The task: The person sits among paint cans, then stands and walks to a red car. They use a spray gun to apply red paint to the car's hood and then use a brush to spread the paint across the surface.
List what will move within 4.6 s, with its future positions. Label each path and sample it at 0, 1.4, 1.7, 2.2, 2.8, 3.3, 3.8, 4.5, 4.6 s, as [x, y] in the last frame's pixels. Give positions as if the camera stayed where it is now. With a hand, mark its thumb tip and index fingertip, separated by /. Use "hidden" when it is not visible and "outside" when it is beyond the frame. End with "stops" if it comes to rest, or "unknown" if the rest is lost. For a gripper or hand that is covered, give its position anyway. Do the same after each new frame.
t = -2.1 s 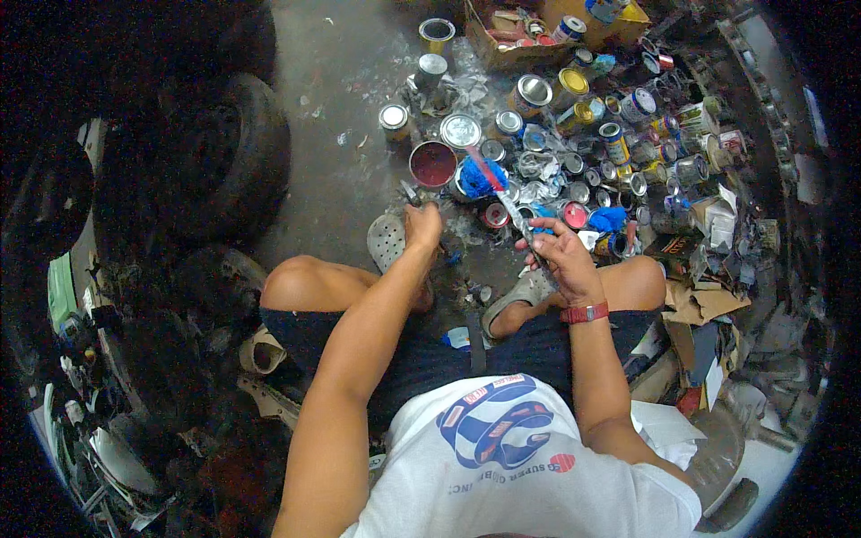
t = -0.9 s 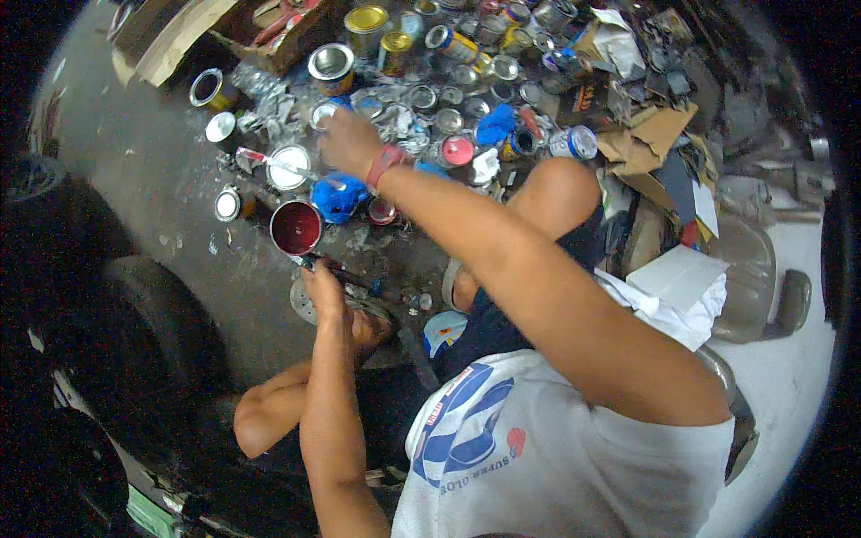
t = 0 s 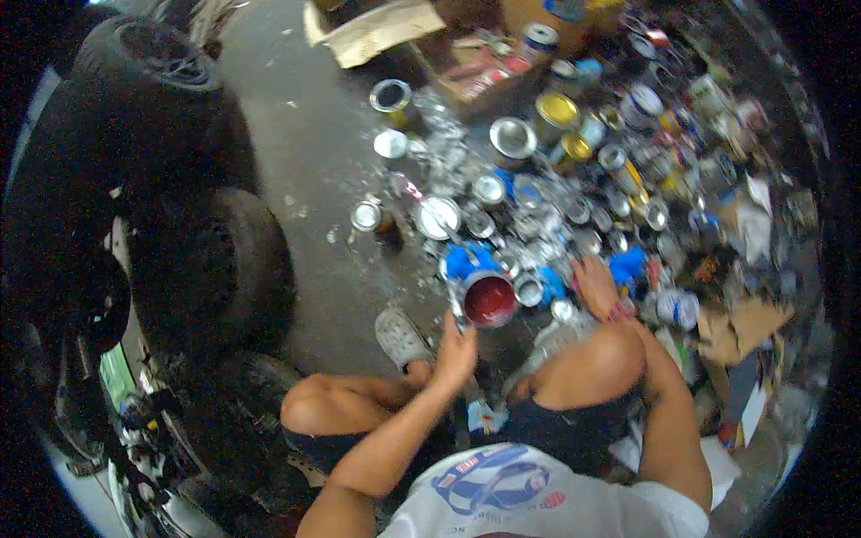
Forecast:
metal paint spray gun with cup: [474, 304] [51, 204] [79, 125] outside outside outside outside outside outside
round white paint cup lid: [579, 278] hidden hidden hidden hidden hidden hidden outside outside
left hand: [472, 321]/[453, 302] [32, 243]/[64, 234] [63, 140]/[82, 153] outside/[125, 4] outside outside outside outside outside

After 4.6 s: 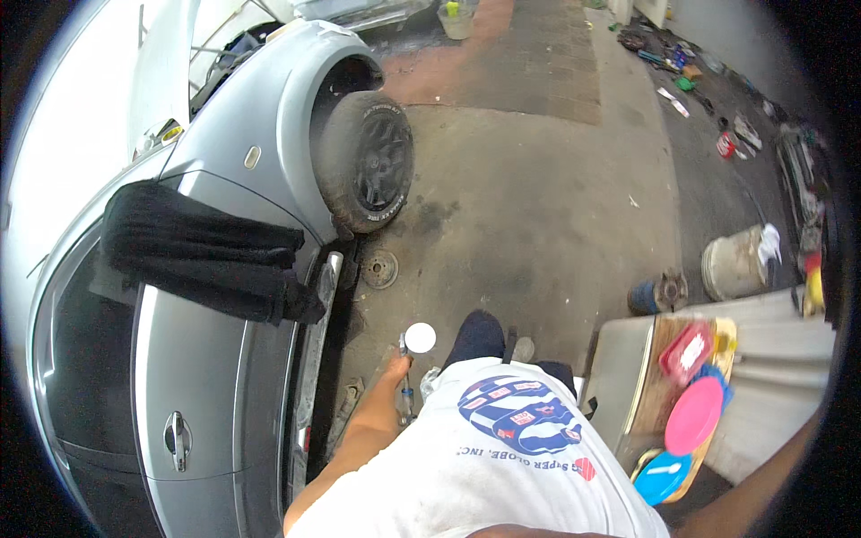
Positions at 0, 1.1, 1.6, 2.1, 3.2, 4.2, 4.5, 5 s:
metal paint spray gun with cup: [405, 347] [468, 87] [488, 48] outside outside outside stops
round white paint cup lid: [420, 338] [470, 80] [491, 45] outside outside outside stops
left hand: [410, 355]/[407, 354] [467, 89]/[464, 96] [491, 48]/[493, 52] outside/[490, 3] outside outside outside outside
right hand: [761, 244]/[804, 216] [605, 5]/[608, 0] outside unknown

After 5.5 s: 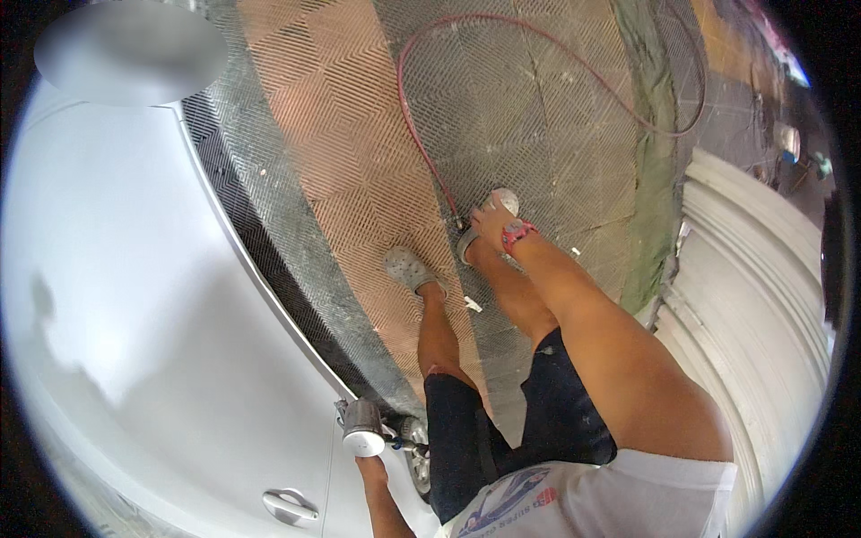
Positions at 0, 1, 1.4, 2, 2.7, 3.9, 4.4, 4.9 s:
metal paint spray gun with cup: [359, 422] [280, 422] hidden hidden hidden hidden hidden hidden
round white paint cup lid: [363, 444] [254, 439] hidden hidden hidden hidden hidden hidden
red air hose: [430, 30] [808, 212] hidden hidden hidden hidden hidden hidden
left hand: [372, 438]/[373, 430] [298, 456]/[310, 447] unknown
right hand: [486, 235]/[476, 221] [616, 428]/[626, 409] unknown

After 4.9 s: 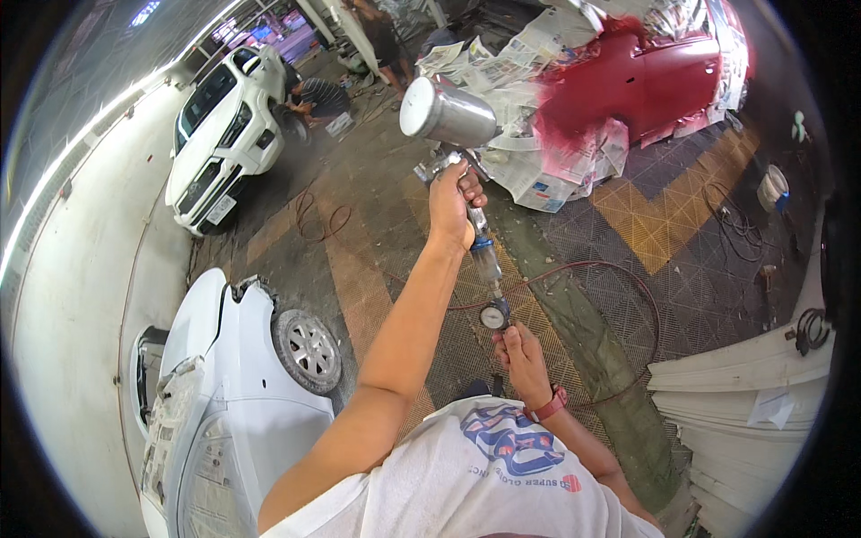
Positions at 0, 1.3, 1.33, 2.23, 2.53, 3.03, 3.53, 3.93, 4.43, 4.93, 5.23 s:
metal paint spray gun with cup: [457, 139] [797, 218] [797, 212] [755, 252] [751, 235] [764, 194] [765, 163] [768, 145] [784, 164] [817, 199] [820, 201]
round white paint cup lid: [417, 106] hidden hidden [776, 254] [770, 238] [781, 197] [780, 166] [782, 150] [797, 173] hidden hidden
red air hose: [635, 381] [631, 296] [631, 283] [594, 246] [621, 233] [642, 183] [657, 138] [694, 138] [730, 140] [752, 167] [753, 170]
left hand: [464, 160]/[459, 174] [603, 325]/[594, 324] [601, 312]/[592, 311] [545, 252]/[540, 248] [571, 243]/[563, 241] [726, 183]/[725, 195] [742, 163]/[742, 170] [743, 144]/[743, 148] [759, 153]/[758, 164] [712, 167]/[699, 168] [703, 169]/[688, 176]
right hand: [508, 327]/[499, 334] [784, 190]/[780, 196] [787, 183]/[784, 190] [759, 228]/[747, 239] [755, 216]/[744, 230] [765, 177]/[758, 188] [766, 151]/[759, 168] [769, 136]/[760, 147] [785, 156]/[776, 164] [818, 189]/[810, 195] unknown

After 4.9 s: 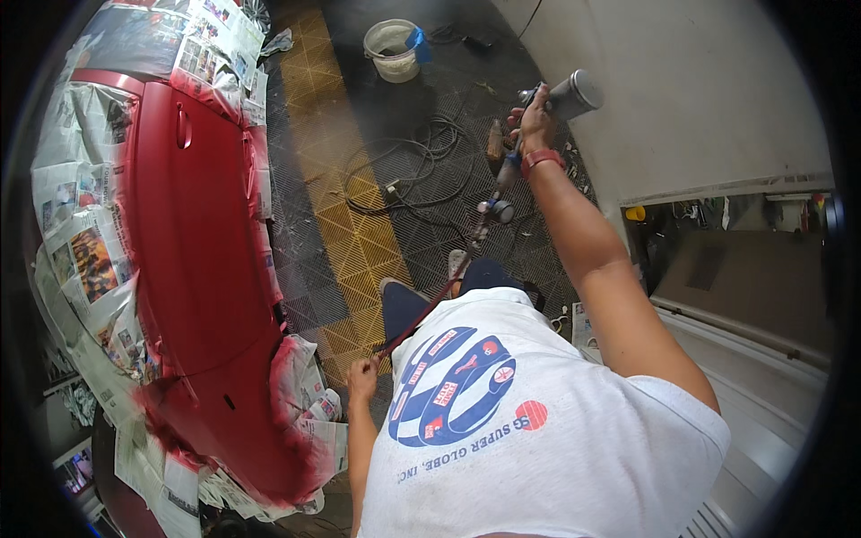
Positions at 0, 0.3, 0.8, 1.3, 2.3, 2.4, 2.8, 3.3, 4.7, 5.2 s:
metal paint spray gun with cup: [552, 102] [551, 82] [541, 74] [537, 84] [406, 137] [370, 141] [284, 183] [240, 223] [297, 244] [287, 283]
round white paint cup lid: [587, 89] [584, 65] [567, 54] [564, 58] [439, 99] [396, 103] [290, 143] [231, 186] [291, 221] [277, 267]
red air hose: [417, 320] [422, 322] [421, 311] [444, 301] [364, 415] [357, 415] [339, 427] [346, 434] [367, 324] [346, 306]
left hand: [377, 357]/[371, 369] [377, 374]/[377, 388] [378, 358]/[381, 374] [389, 335]/[390, 345] [404, 208]/[417, 206] [384, 213]/[398, 211] [324, 237]/[337, 228] [285, 264]/[297, 255] [387, 351]/[394, 365] [344, 328]/[349, 340]
right hand: [542, 84]/[523, 100] [543, 65]/[532, 80] [529, 63]/[519, 79] [524, 67]/[515, 84] [393, 131]/[388, 149] [358, 142]/[359, 160] [270, 185]/[283, 198] [227, 225]/[245, 238] [304, 246]/[308, 246] [293, 284]/[294, 288]

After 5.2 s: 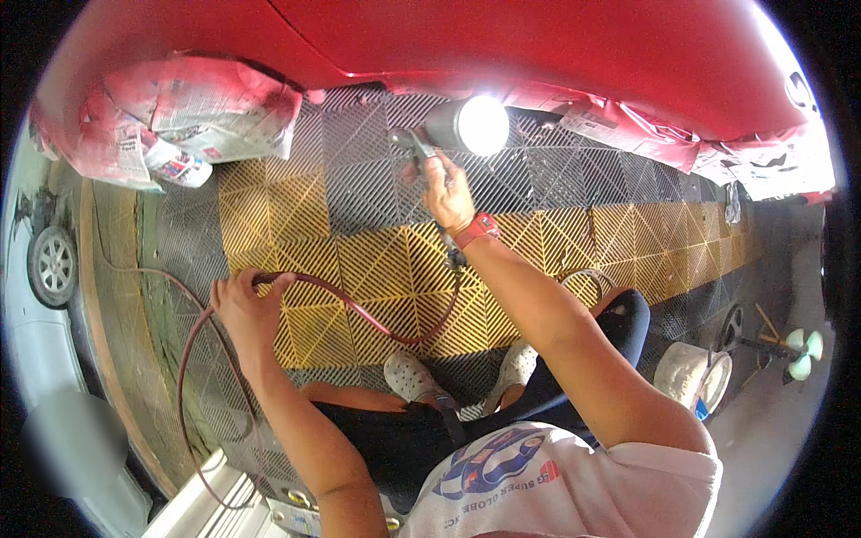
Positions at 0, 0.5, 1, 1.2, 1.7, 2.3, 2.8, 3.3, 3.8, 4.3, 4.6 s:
metal paint spray gun with cup: [433, 139] [638, 167] [712, 191] [733, 202] [649, 167] [407, 128] [536, 117] [696, 182] [754, 204] [694, 158] [548, 112]
round white paint cup lid: [483, 125] [674, 177] [738, 204] [756, 215] [687, 180] [445, 103] [590, 110] [729, 196] [778, 217] [740, 174] [615, 101]
red air hose: [343, 299] [487, 281] [539, 279] [547, 276] [456, 287] [335, 309] [407, 280] [521, 272] [547, 269] [460, 272] [376, 284]
left hand: [292, 279]/[262, 284] [456, 256]/[416, 251] [505, 261]/[477, 250] [483, 258]/[454, 255] [384, 230]/[362, 226] [281, 266]/[262, 264] [365, 238]/[343, 233] [480, 236]/[464, 227] [489, 234]/[468, 227] [384, 213]/[366, 206] [313, 227]/[294, 226]
right hand: [428, 158]/[414, 152] [632, 176]/[610, 182] [714, 189]/[692, 187] [735, 192]/[719, 183] [645, 172]/[617, 176] [397, 150]/[404, 138] [530, 140]/[531, 129] [695, 189]/[673, 182] [756, 197]/[739, 187] [695, 165]/[661, 164] [534, 126]/[518, 134]

